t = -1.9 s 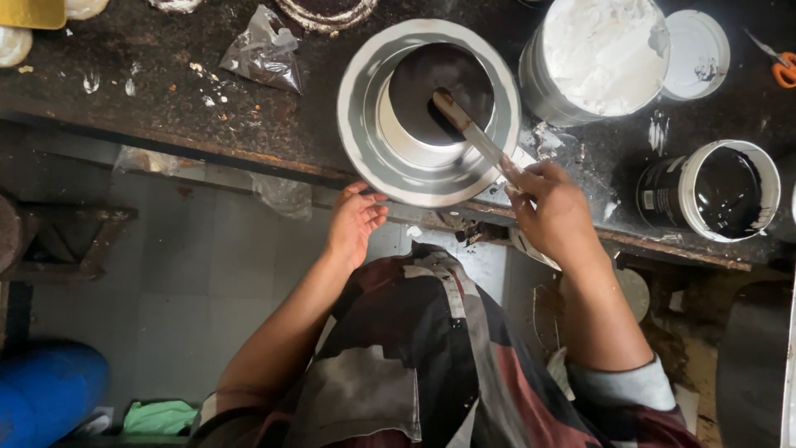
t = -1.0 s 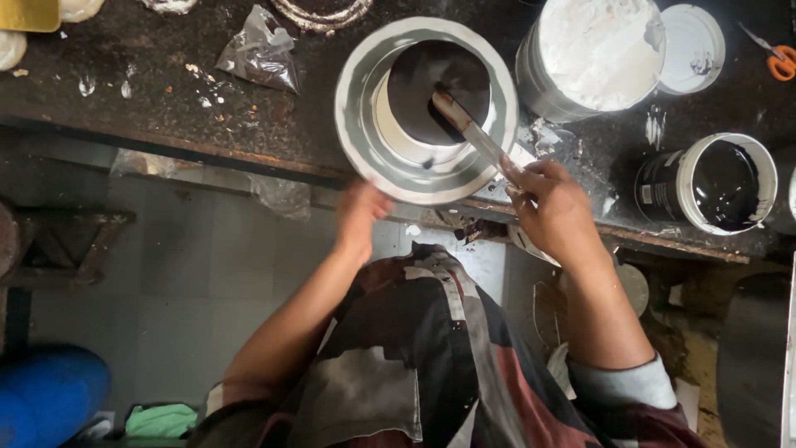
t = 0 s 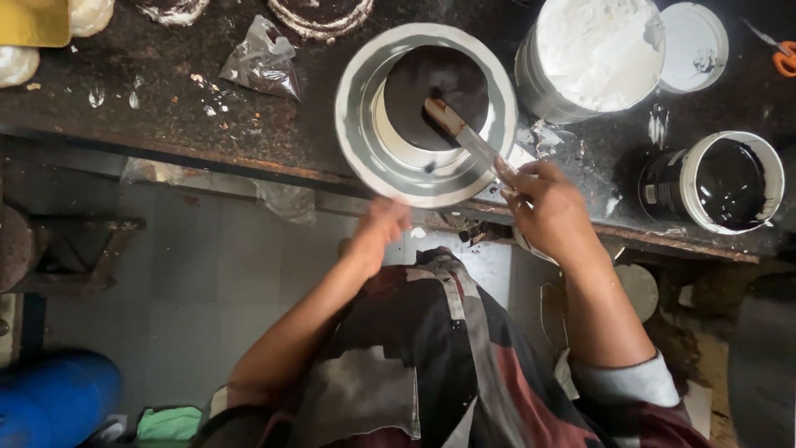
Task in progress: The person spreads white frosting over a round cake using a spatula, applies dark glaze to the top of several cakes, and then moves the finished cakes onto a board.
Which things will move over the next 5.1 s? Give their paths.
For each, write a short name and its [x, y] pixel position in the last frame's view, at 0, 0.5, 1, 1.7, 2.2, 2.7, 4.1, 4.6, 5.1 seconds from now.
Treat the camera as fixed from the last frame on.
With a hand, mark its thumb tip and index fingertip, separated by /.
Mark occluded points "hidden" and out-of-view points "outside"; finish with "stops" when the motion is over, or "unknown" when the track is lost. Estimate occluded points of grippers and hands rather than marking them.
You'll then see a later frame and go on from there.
long metal spatula with black handle: [485, 153] [480, 157] [533, 158] [593, 158] [518, 188] hidden [517, 113] stops
round grey cake turntable: [427, 117] [422, 115] [390, 95] [262, 57] [274, 60] [393, 133] [393, 133] [344, 127] [323, 115]
white frosted cake with dark glaze: [434, 102] [432, 98] [396, 78] [261, 39] [261, 39] [261, 39] [261, 39] [352, 115] [327, 105]
clear plastic bag of chocolate shavings: [262, 62] [262, 62] [262, 62] [262, 62] [262, 62] [262, 62] [117, 78] [80, 85] [80, 85]
left hand: [400, 206]/[403, 207] [369, 187]/[371, 183] [353, 186]/[352, 177] [308, 163]/[320, 160] [310, 166]/[321, 163] [365, 234]/[362, 218] [279, 171]/[293, 177] [245, 141]/[286, 164] [179, 117]/[239, 122]
right hand: [511, 196]/[503, 170] [504, 195]/[497, 170] [574, 181]/[573, 164] [597, 168]/[588, 167] [528, 183]/[525, 185] [509, 241]/[556, 215] [229, 102]/[220, 95] [436, 172]/[433, 165] [442, 155]/[447, 145]

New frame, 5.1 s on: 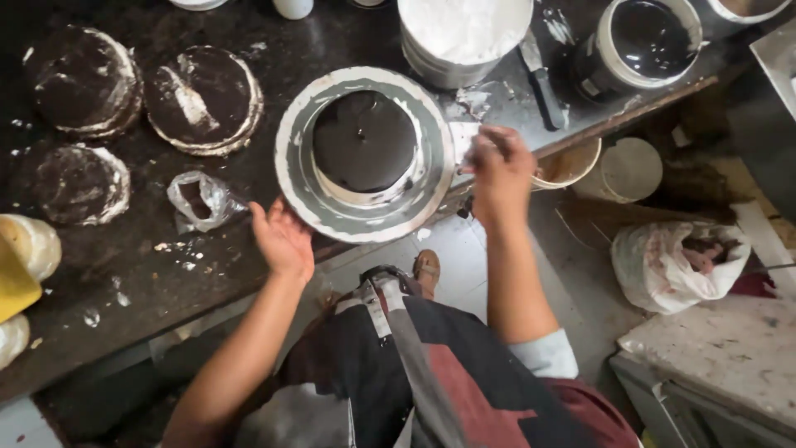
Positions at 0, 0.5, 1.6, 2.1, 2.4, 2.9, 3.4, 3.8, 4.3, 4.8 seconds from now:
round grey cake turntable: [364, 154] [367, 164] [364, 167] [358, 157] [365, 160] [364, 152] [356, 155] [344, 158] [335, 157] [344, 168]
white frosted cake with dark glaze: [364, 144] [367, 155] [364, 155] [357, 147] [363, 150] [361, 142] [351, 143] [339, 147] [327, 146] [343, 158]
left hand: [254, 203]/[297, 190] [262, 211]/[300, 198] [271, 208]/[306, 206] [275, 209]/[307, 205] [275, 217]/[328, 220] [267, 218]/[312, 214] [260, 224]/[302, 222] [253, 224]/[294, 217] [240, 232]/[275, 223] [247, 251]/[236, 241]
right hand: [480, 145]/[481, 134] [477, 149]/[473, 135] [459, 158]/[450, 131] [477, 145]/[473, 127] [475, 157]/[470, 144] [516, 138]/[513, 121] [506, 132]/[511, 111] [419, 157]/[408, 124] [503, 117]/[497, 94] [543, 143]/[563, 138]

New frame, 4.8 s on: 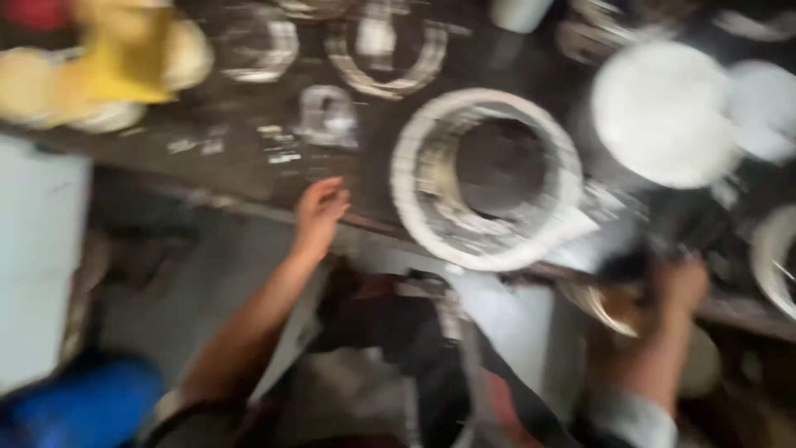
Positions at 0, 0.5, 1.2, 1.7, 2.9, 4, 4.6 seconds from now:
long metal spatula with black handle: hidden hidden [670, 118] [582, 175] [381, 228] [270, 335] [156, 405]
white frosted cake with dark glaze: [495, 171] [495, 171] [495, 171] [495, 171] [376, 148] [206, 299] [118, 389]
square gold cake board: hidden [242, 86] [285, 136] [356, 145] [356, 220] [296, 269] [199, 347]
left hand: [340, 194]/[336, 181] [278, 130]/[261, 102] [256, 150]/[258, 153] [351, 181]/[349, 176] [343, 238]/[347, 217] [256, 285]/[284, 262] [183, 378]/[202, 356]
right hand: [655, 246]/[677, 253] [654, 295]/[672, 290] [696, 217]/[744, 184] [605, 259]/[633, 226] [461, 266]/[471, 223] [389, 308]/[367, 269] [278, 350]/[262, 330]

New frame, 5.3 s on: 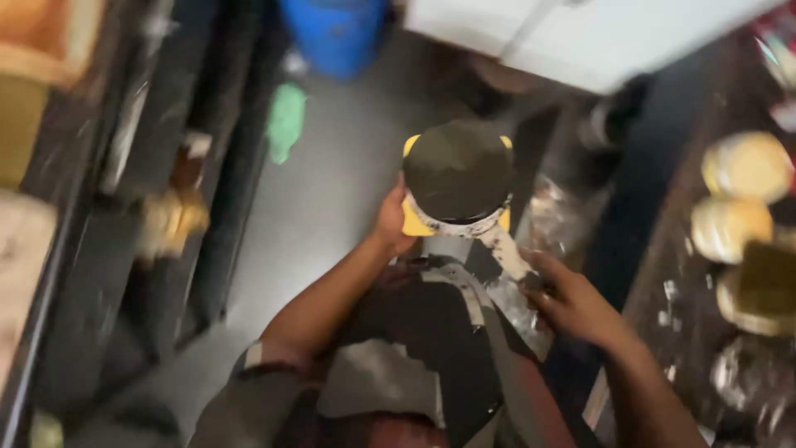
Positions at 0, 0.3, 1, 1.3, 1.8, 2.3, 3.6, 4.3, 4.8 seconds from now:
long metal spatula with black handle: [507, 254] [452, 237] [345, 266] [302, 175] [175, 250] [260, 221] [424, 244] [508, 314] [471, 252]
white frosted cake with dark glaze: [456, 177] [381, 174] [156, 315] [120, 324] [159, 310] [221, 283] hidden hidden hidden
square gold cake board: [454, 189] [376, 191] [177, 313] [133, 318] [143, 322] [213, 307] hidden hidden hidden
square gold cake board: [17, 131] [17, 131] [17, 131] [17, 131] [17, 131] [17, 131] [17, 131] [385, 214] [405, 208]
left hand: [403, 175]/[438, 173] [316, 196]/[350, 182] [125, 360]/[149, 325] [91, 370]/[105, 340] [87, 364]/[118, 324] [154, 372]/[190, 333] [333, 170]/[335, 177] [377, 198]/[364, 201] [387, 232]/[380, 208]
right hand: [526, 289]/[522, 250] [482, 264]/[464, 227] [395, 264]/[357, 239] [372, 211]/[349, 181] [215, 311]/[203, 285] [272, 282]/[268, 251] [392, 280]/[405, 278] [476, 327]/[482, 330] [452, 268]/[457, 269]

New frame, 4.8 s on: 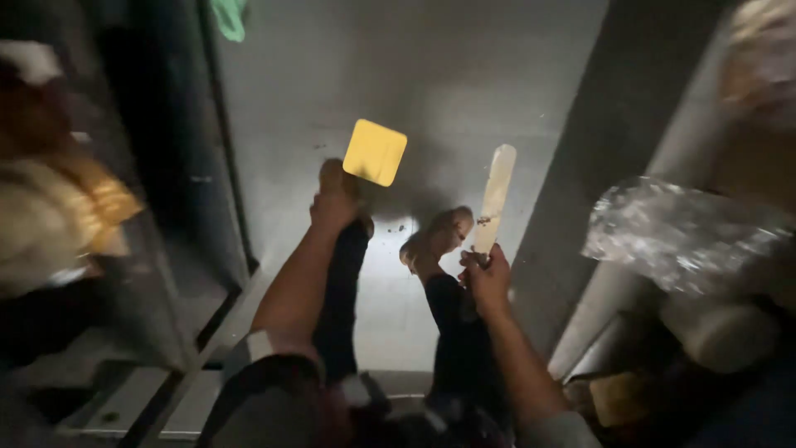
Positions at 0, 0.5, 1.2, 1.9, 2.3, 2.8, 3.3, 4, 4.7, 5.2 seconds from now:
long metal spatula with black handle: [490, 218] [477, 206] [562, 342] outside outside outside outside outside outside outside
square gold cake board: [374, 152] [376, 132] [505, 285] outside stops
left hand: [359, 201]/[337, 166] [379, 140]/[350, 128] [405, 241]/[405, 222] outside outside outside outside outside outside outside
right hand: [465, 254]/[472, 249] [460, 240]/[465, 235] [515, 395]/[506, 388] outside outside outside outside outside outside outside

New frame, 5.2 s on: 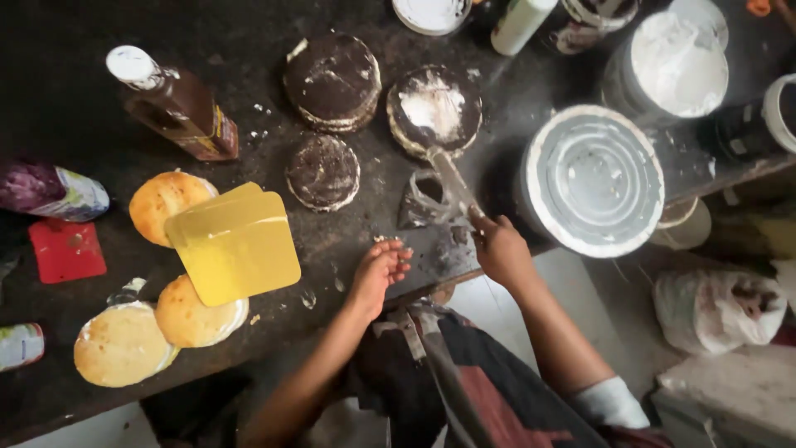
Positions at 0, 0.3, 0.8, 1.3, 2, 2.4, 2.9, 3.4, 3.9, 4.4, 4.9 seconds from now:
long metal spatula with black handle: [459, 193] [476, 173] [440, 231] [437, 242] [564, 277] [637, 318] outside [686, 269] [539, 291] [286, 410] [164, 415]
small chocolate layer cake: [323, 172] [323, 172] [370, 147] [404, 180] [564, 209] [585, 212] [587, 230] [587, 230] [587, 230] [587, 230] hidden
left hand: [393, 252]/[399, 242] [415, 230]/[409, 211] [369, 134]/[348, 117] [396, 175]/[381, 158] [555, 207]/[543, 172] [562, 252]/[554, 188] [754, 322]/[727, 292] [662, 338]/[630, 322] [543, 371]/[534, 375] [341, 445]/[353, 447] outside
right hand: [478, 236]/[470, 209] [481, 215]/[483, 189] [446, 243]/[446, 254] [446, 250]/[447, 260] [567, 287]/[563, 303] [652, 338]/[637, 346] [774, 274]/[771, 271] [755, 241]/[754, 232] [670, 320]/[653, 321] [374, 287]/[338, 270] [130, 260]/[80, 214]

